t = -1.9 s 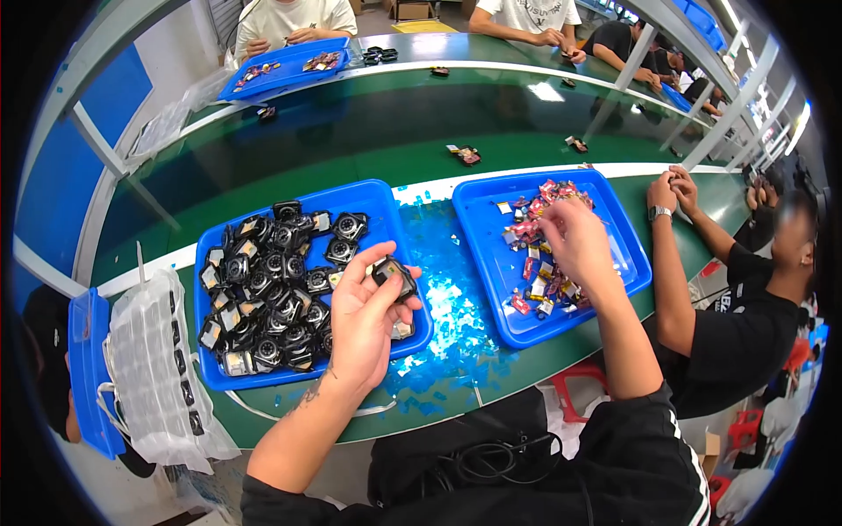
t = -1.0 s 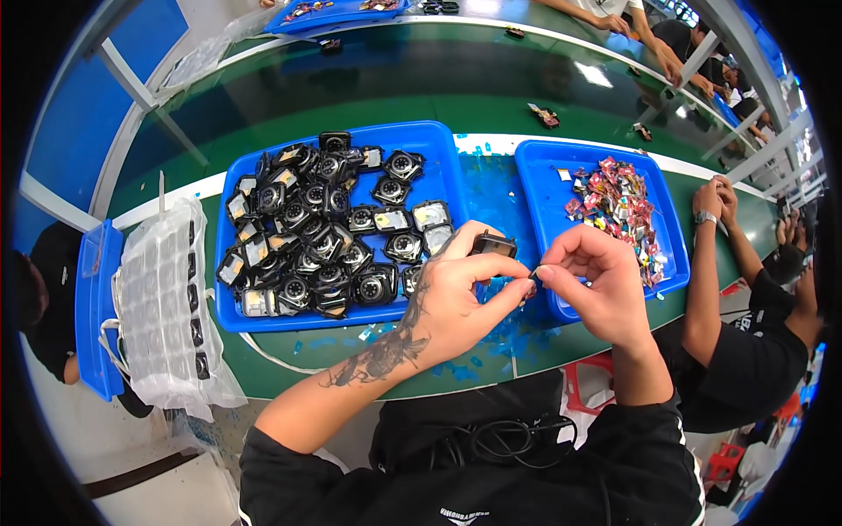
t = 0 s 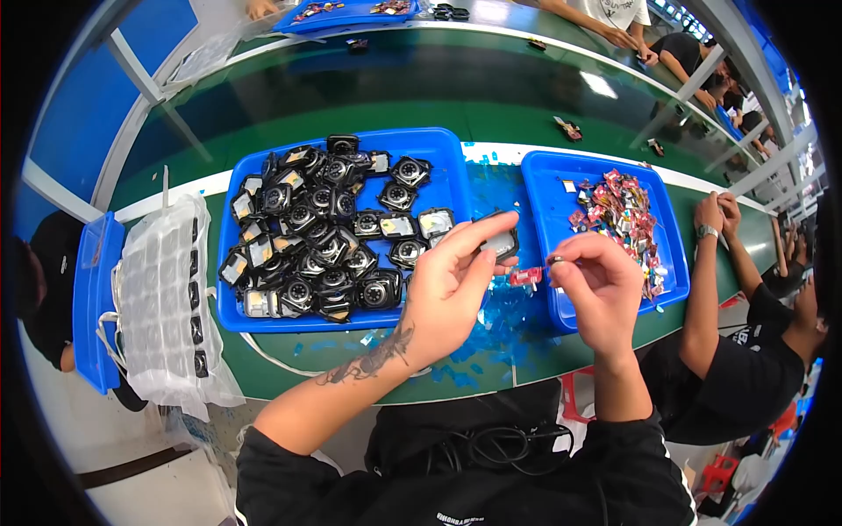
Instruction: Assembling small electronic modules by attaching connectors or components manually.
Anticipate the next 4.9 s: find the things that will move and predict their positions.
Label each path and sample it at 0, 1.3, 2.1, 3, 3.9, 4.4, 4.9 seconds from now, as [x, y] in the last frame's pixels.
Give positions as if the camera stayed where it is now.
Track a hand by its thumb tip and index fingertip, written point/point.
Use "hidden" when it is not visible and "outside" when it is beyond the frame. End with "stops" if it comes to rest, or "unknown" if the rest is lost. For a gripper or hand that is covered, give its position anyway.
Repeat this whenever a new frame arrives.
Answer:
black watch case: [497, 241] [527, 242] [508, 257] [508, 266] [514, 255] [518, 129] [546, 124]
red circuit board with battery: [526, 276] [516, 285] [534, 287] [535, 286] [522, 276] [515, 125] [550, 127]
left hand: [504, 262]/[514, 222] [504, 264]/[510, 207] [509, 283]/[526, 262] [515, 291]/[519, 275] [513, 280]/[498, 210] [519, 317]/[550, 293] [524, 318]/[558, 293]
right hand: [547, 273]/[548, 262] [508, 294]/[546, 269] [550, 287]/[548, 274] [536, 289]/[541, 270] [523, 267]/[530, 225] [522, 135]/[531, 117] [435, 227]/[435, 204]

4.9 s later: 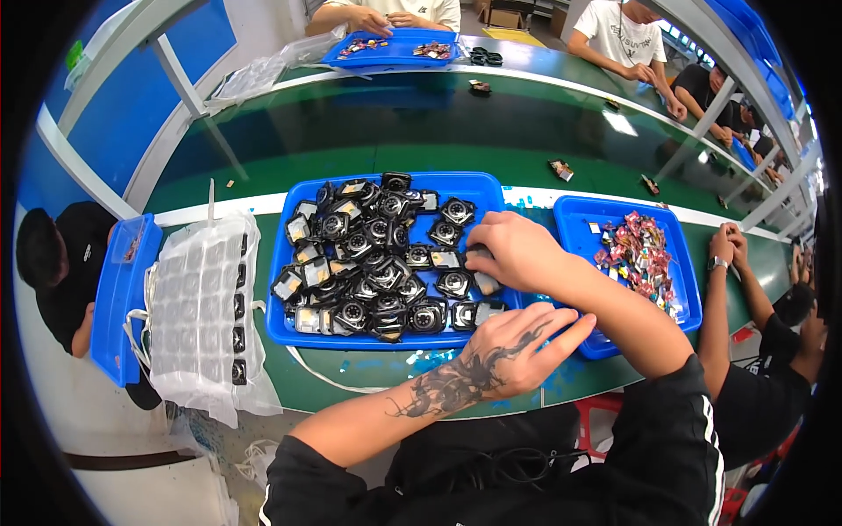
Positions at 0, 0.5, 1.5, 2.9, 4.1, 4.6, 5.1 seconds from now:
black watch case: [479, 255] [544, 265] [542, 272] [554, 275] [569, 283] [561, 266] [566, 288]
red circuit board with battery: hidden hidden [637, 295] [558, 304] [570, 321] [575, 293] [576, 316]
left hand: [553, 344]/[585, 320] [504, 267]/[511, 251] [548, 313]/[555, 285] [536, 298]/[536, 246] [546, 319]/[554, 275] [539, 290]/[531, 239] [547, 319]/[563, 299]
right hand: [476, 262]/[477, 242] [524, 281]/[521, 266] [637, 295]/[643, 287] [555, 302]/[555, 285] [558, 301]/[571, 300] [562, 303]/[575, 273] [578, 320]/[578, 308]

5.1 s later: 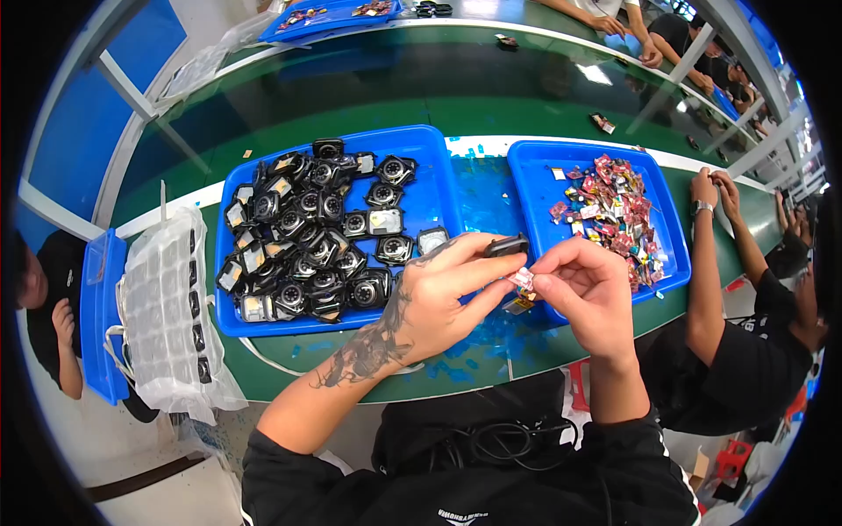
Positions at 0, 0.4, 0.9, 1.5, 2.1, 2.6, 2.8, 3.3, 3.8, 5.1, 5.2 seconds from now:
black watch case: [505, 247] [507, 258] [513, 251] [502, 254] [499, 111] [548, 108] stops
red circuit board with battery: [522, 283] [527, 276] [523, 267] [513, 275] [496, 104] [545, 101] stops
black watch case: [384, 221] [384, 221] [384, 221] [384, 221] [384, 221] [381, 193] [424, 195] [451, 229] [481, 244] [475, 230] [474, 227]
red circuit board with battery: hidden hidden hidden hidden hidden hidden hidden [583, 201] [532, 273] [525, 254] [523, 259]
left hand: [501, 282]/[518, 257] [498, 294]/[511, 271] [497, 280]/[515, 235] [497, 275]/[501, 211] [517, 298]/[530, 264] [452, 269]/[407, 227] [404, 197]/[407, 177] [455, 220]/[436, 187] [513, 290]/[519, 262] [487, 253]/[489, 203] [482, 248]/[479, 197]
right hand: [539, 281]/[538, 267] [525, 285]/[535, 264] [518, 270]/[547, 251] [510, 275]/[529, 223] [501, 127]/[519, 107] [388, 215]/[392, 198] [432, 203]/[443, 200] [592, 203]/[594, 194] [532, 274]/[535, 259] [538, 237]/[537, 219] [532, 240]/[529, 224]

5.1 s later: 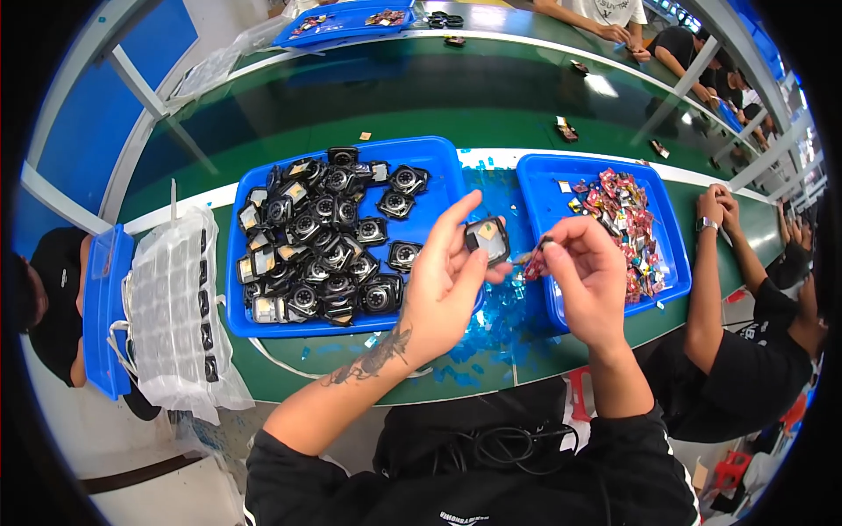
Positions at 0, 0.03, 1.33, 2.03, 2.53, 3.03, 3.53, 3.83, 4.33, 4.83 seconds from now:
black watch case: [487, 241] [486, 238] [522, 259] [502, 238] [508, 268] [511, 261] [511, 261] [510, 263] [508, 267] [500, 210]
red circuit board with battery: [533, 264] [531, 269] [525, 300] [513, 268] [533, 283] [528, 275] [525, 276] [521, 282] [516, 284] [512, 226]
left hand: [496, 263]/[499, 215] [491, 258]/[489, 209] [499, 285]/[520, 232] [484, 252]/[503, 229] [509, 295]/[514, 284] [509, 287]/[518, 241] [507, 288]/[516, 241] [508, 290]/[516, 243] [507, 285]/[518, 241] [498, 270]/[464, 199]
right hand: [545, 248]/[545, 231] [539, 251]/[538, 236] [515, 269]/[552, 272] [527, 292]/[528, 272] [543, 282]/[537, 275] [528, 277]/[531, 267] [524, 278]/[528, 270] [520, 280]/[527, 272] [511, 279]/[529, 246] [515, 211]/[520, 188]

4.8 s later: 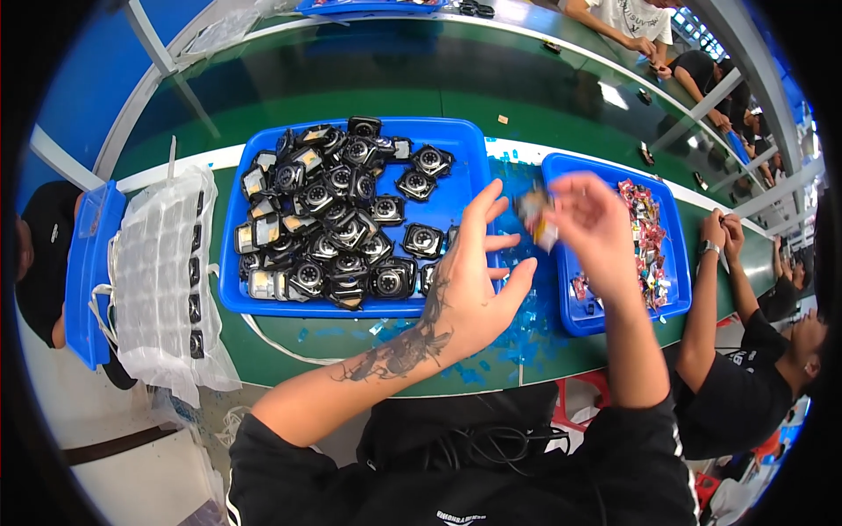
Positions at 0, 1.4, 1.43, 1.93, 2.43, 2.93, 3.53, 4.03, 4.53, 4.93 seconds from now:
black watch case: [531, 208] [572, 133] stops
red circuit board with battery: [542, 226] [566, 131] stops
black watch case: [417, 185] [417, 185] [425, 184] [469, 223] [499, 248] [509, 244] [498, 237] [499, 238] [531, 260] [522, 261]
red circuit board with battery: hidden hidden hidden hidden hidden hidden hidden [630, 239] [535, 296] [537, 291]
left hand: [525, 269]/[501, 191] [549, 356]/[591, 344] [549, 353]/[590, 341] [465, 217]/[460, 191] [506, 237]/[499, 206] [525, 258]/[535, 248] [518, 249]/[525, 235] [521, 255]/[531, 236] [553, 309]/[558, 281] [545, 298]/[547, 284]
right hand: [545, 211]/[552, 188] [439, 201]/[426, 174] [436, 201]/[421, 173] [497, 212]/[482, 224] [594, 232]/[602, 224] [623, 223]/[625, 220] [597, 233]/[604, 217] [628, 242]/[627, 216] [573, 282]/[576, 249] [562, 284]/[570, 273]

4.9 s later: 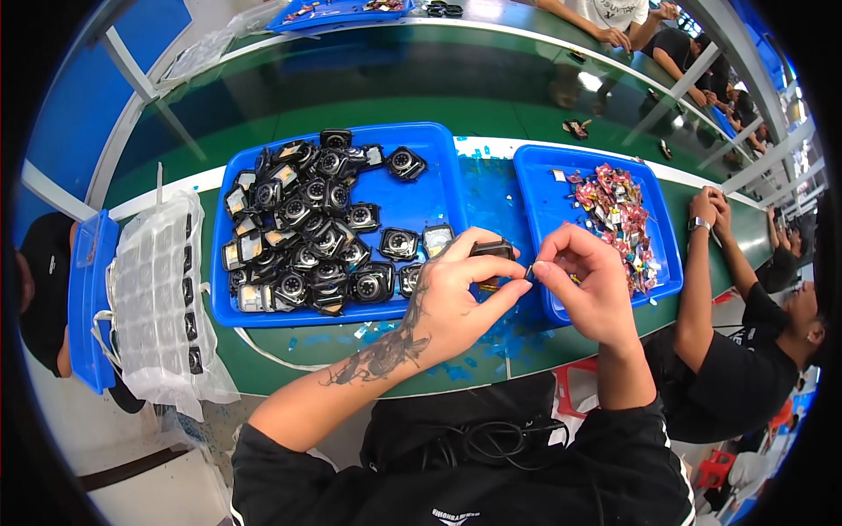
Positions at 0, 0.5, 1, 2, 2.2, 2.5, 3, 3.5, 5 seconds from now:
black watch case: [491, 252] [479, 244] [487, 231] [515, 241] [525, 253] [522, 240] [512, 236] [515, 258] [519, 262]
red circuit board with battery: [510, 281] [515, 266] [534, 261] [514, 284] [518, 295] [517, 286] [531, 273] [535, 284] [522, 277]
left hand: [519, 288]/[519, 273] [509, 267]/[509, 259] [492, 251]/[494, 208] [502, 271]/[513, 217] [503, 281]/[520, 229] [503, 263]/[509, 202] [502, 272]/[528, 249] [512, 286]/[531, 265] [513, 282]/[531, 248]
right hand: [535, 272]/[542, 260] [536, 263]/[531, 250] [557, 257]/[562, 239] [520, 258]/[528, 253] [524, 261]/[559, 260] [517, 262]/[557, 244] [538, 286]/[544, 259] [547, 292]/[554, 270] [532, 278]/[557, 251]

